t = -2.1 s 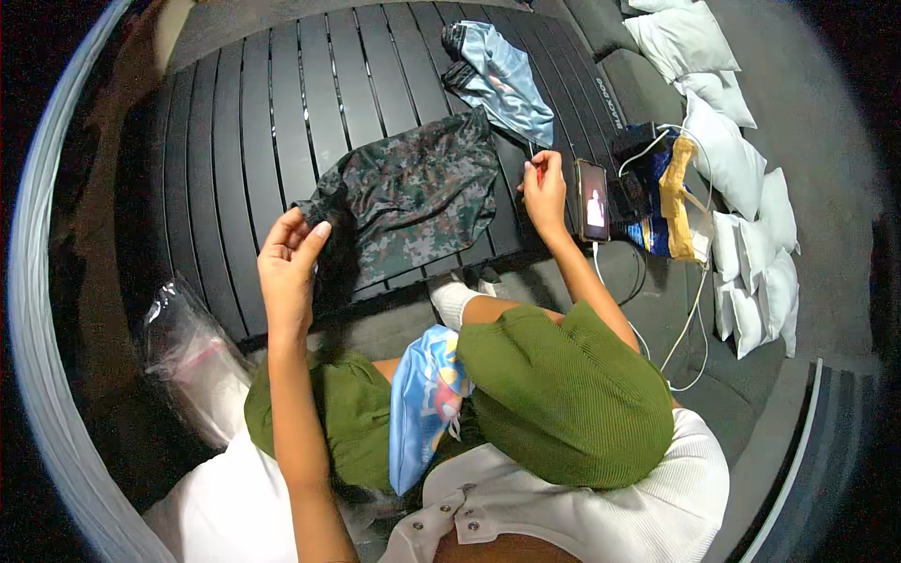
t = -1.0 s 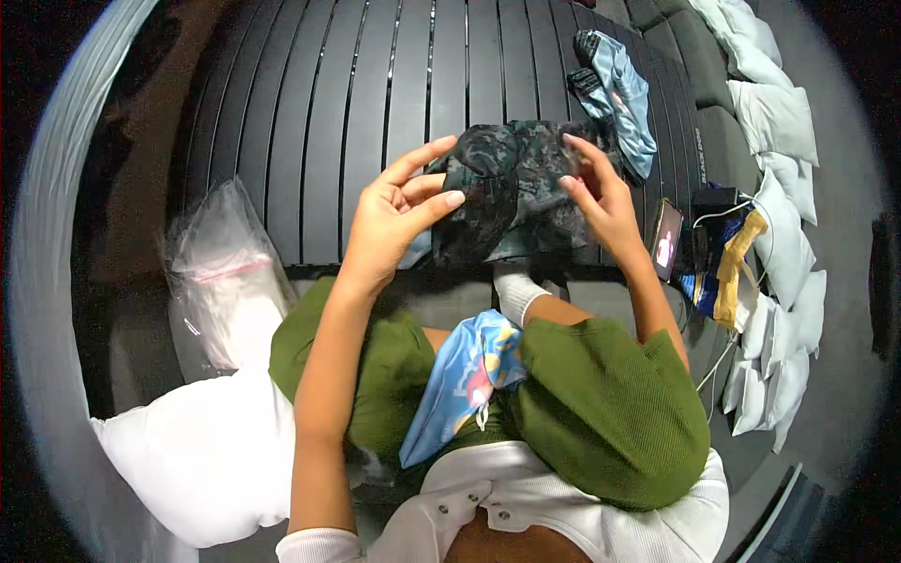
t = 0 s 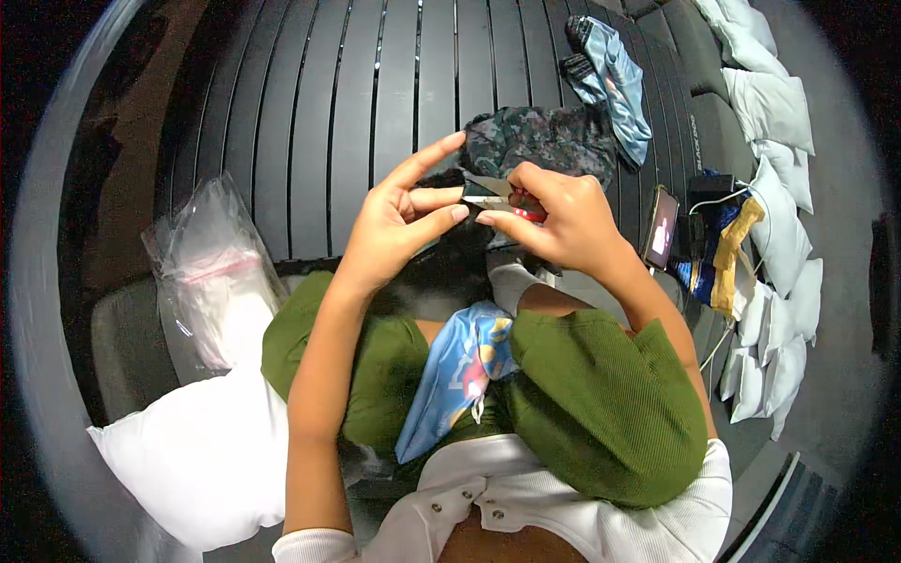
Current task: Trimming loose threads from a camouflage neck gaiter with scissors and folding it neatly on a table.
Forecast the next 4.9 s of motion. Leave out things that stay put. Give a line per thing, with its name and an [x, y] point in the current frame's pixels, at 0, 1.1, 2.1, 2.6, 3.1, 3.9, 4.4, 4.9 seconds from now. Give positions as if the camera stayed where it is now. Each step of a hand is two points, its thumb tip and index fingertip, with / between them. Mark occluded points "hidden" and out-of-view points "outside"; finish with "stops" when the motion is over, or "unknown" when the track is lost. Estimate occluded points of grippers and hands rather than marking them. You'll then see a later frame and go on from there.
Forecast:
red-handled thread snips: [517, 203] [521, 210] [523, 212] [516, 209] [515, 207] [520, 212] [520, 209] [531, 213]
left hand: [464, 213]/[457, 142] [459, 215]/[455, 143] [459, 215]/[464, 160] [458, 212]/[457, 147] stops

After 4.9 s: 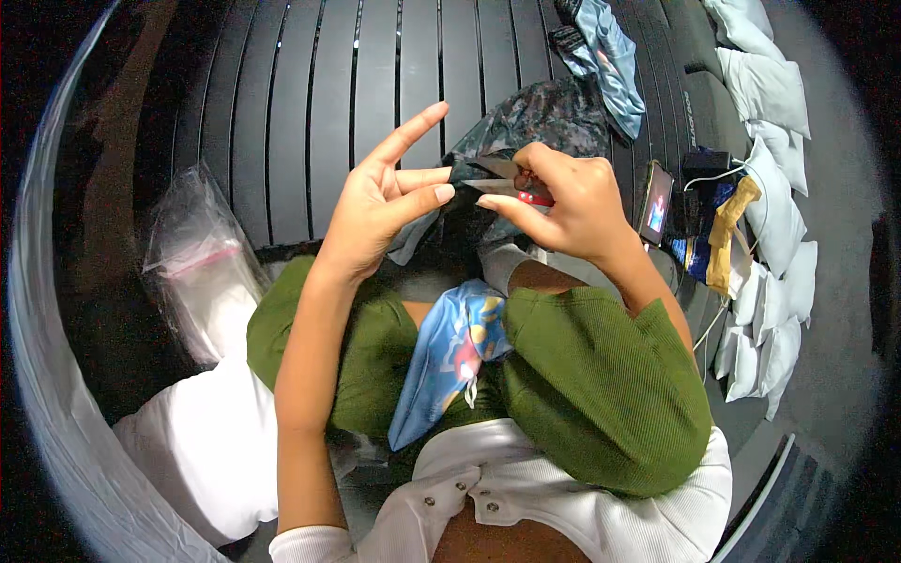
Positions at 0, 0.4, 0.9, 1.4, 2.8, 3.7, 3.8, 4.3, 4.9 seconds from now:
camouflage neck gaiter: [507, 137] [505, 137] [509, 168] [515, 166] [430, 155] [379, 150] stops
red-handled thread snips: [521, 187] [512, 186] [591, 93] [620, 126] [565, 113] [573, 168] [576, 167] [593, 156] [575, 161]
left hand: [454, 192]/[441, 114] [452, 196]/[441, 117] [440, 187]/[433, 113] [435, 186]/[438, 122] [343, 117]/[329, 89] [498, 191]/[495, 205] [496, 184]/[492, 206] [498, 159]/[507, 179] [516, 191]/[519, 194]
right hand: [493, 202]/[526, 175] [484, 203]/[516, 177] [569, 130]/[575, 138] [594, 118]/[605, 133] [541, 122]/[560, 128] [549, 210]/[525, 186] [550, 203]/[529, 177] [548, 167]/[556, 153] [543, 177]/[544, 177]

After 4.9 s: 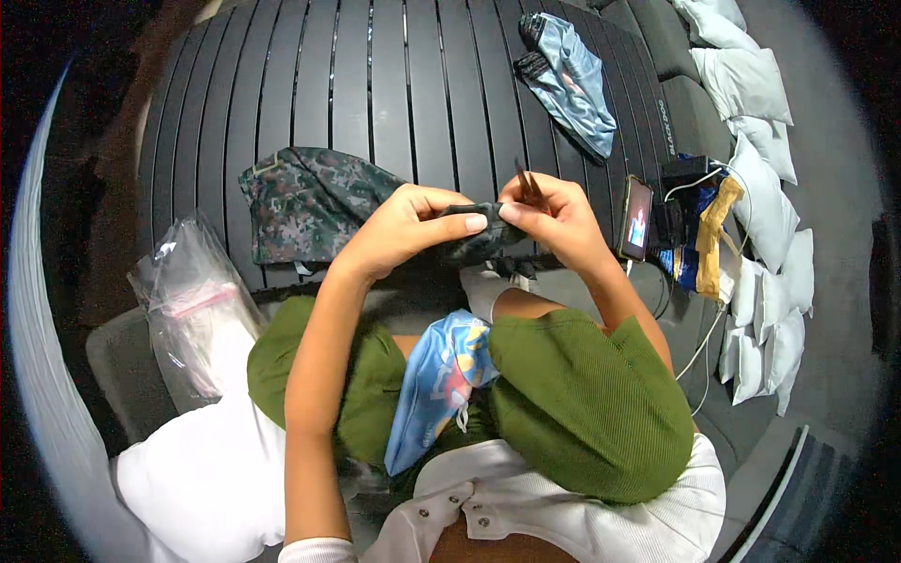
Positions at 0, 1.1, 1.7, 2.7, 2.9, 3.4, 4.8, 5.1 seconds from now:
red-handled thread snips: [532, 191] [520, 186] [522, 185] [527, 210] [530, 211] [525, 209] [502, 222] [504, 224]
left hand: [477, 227]/[482, 229] [466, 192]/[470, 174] [465, 193]/[469, 178] [469, 198]/[468, 201] [468, 199]/[468, 202] [471, 201]/[470, 204] [462, 186]/[443, 212] [457, 187]/[466, 208]
right hand: [502, 211]/[505, 210] [499, 208]/[538, 202] [499, 202]/[542, 202] [505, 231]/[551, 222] [507, 231]/[554, 223] [503, 231]/[545, 223] [485, 241]/[527, 228] [486, 241]/[526, 225]

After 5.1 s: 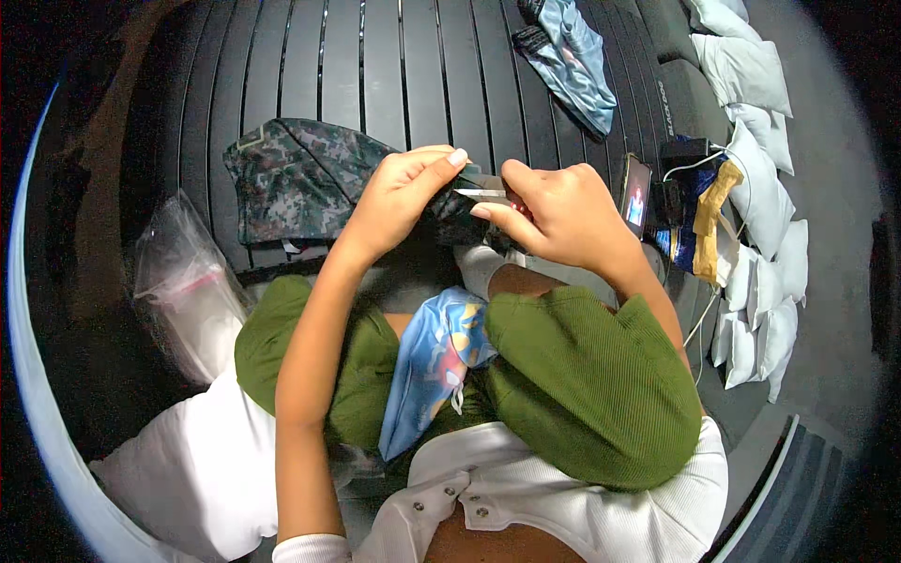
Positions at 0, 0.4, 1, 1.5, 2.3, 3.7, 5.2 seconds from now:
camouflage neck gaiter: [338, 183] [340, 184] [340, 183] [342, 185] [346, 181] [378, 178] [426, 123]
red-handled thread snips: [504, 196] [501, 193] [531, 150] [556, 142] [531, 170] [565, 129] [595, 151]
left hand: [455, 156]/[464, 180] [454, 157]/[464, 181] [449, 156]/[459, 177] [455, 163]/[454, 182] [465, 173]/[461, 175] [239, 174]/[222, 177] [492, 331]/[512, 287]
right hand: [485, 214]/[527, 198] [488, 211]/[530, 198] [522, 169]/[530, 172] [515, 141]/[537, 152] [482, 181]/[479, 163] [566, 136]/[583, 134] [557, 61]/[563, 56]

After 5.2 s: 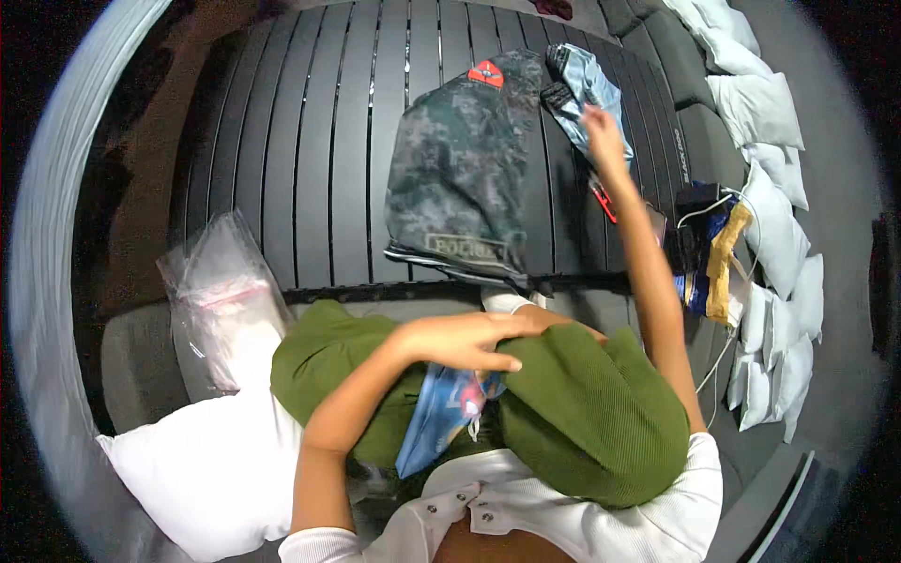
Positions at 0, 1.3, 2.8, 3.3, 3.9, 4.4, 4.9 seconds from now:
camouflage neck gaiter: [462, 172] [476, 211] [427, 210] [439, 194] [439, 202] [442, 184] [439, 100]
left hand: [510, 359]/[531, 322] [429, 183]/[416, 172] [304, 192]/[296, 216] [259, 174]/[272, 182] [285, 181]/[289, 195] [242, 173]/[246, 191] [130, 168]/[149, 155]
right hand: [579, 116]/[584, 110] [507, 303]/[505, 308] [559, 181]/[567, 179] [605, 144]/[593, 145] [571, 185]/[568, 180] [609, 137]/[600, 133] [693, 103]/[681, 96]

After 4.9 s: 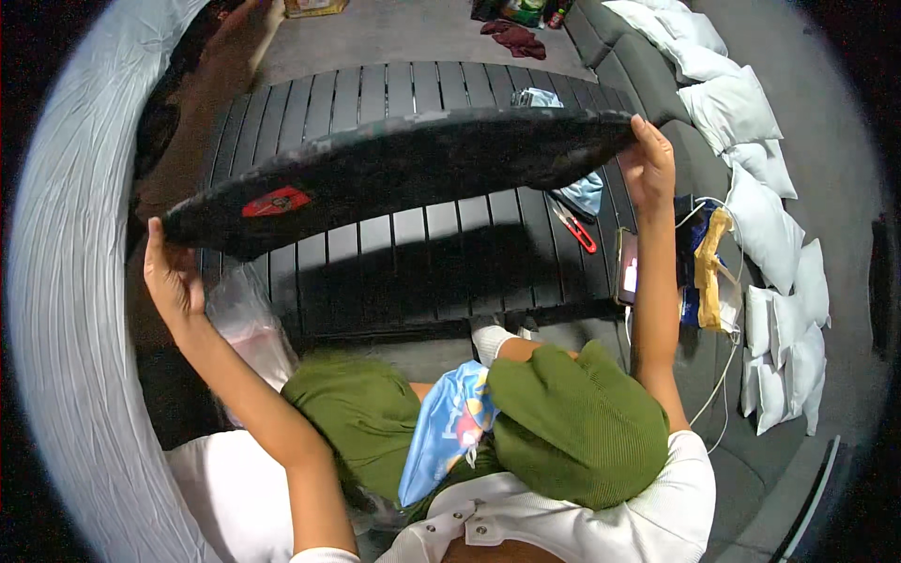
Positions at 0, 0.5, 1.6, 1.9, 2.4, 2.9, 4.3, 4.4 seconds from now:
camouflage neck gaiter: [401, 166] [407, 206] [387, 210] [400, 214] [410, 118] [411, 235] [425, 236] [427, 235]
left hand: [156, 221]/[171, 211] [169, 237]/[179, 227] [196, 223]/[189, 220] [212, 219]/[211, 205] [224, 161]/[229, 155] [290, 304]/[291, 296] unknown
right hand: [641, 123]/[628, 119] [645, 145]/[628, 140] [630, 178]/[625, 169] [626, 174]/[619, 165] [606, 108]/[598, 105] [559, 255]/[556, 255] [524, 156]/[525, 158] [527, 155]/[528, 157]

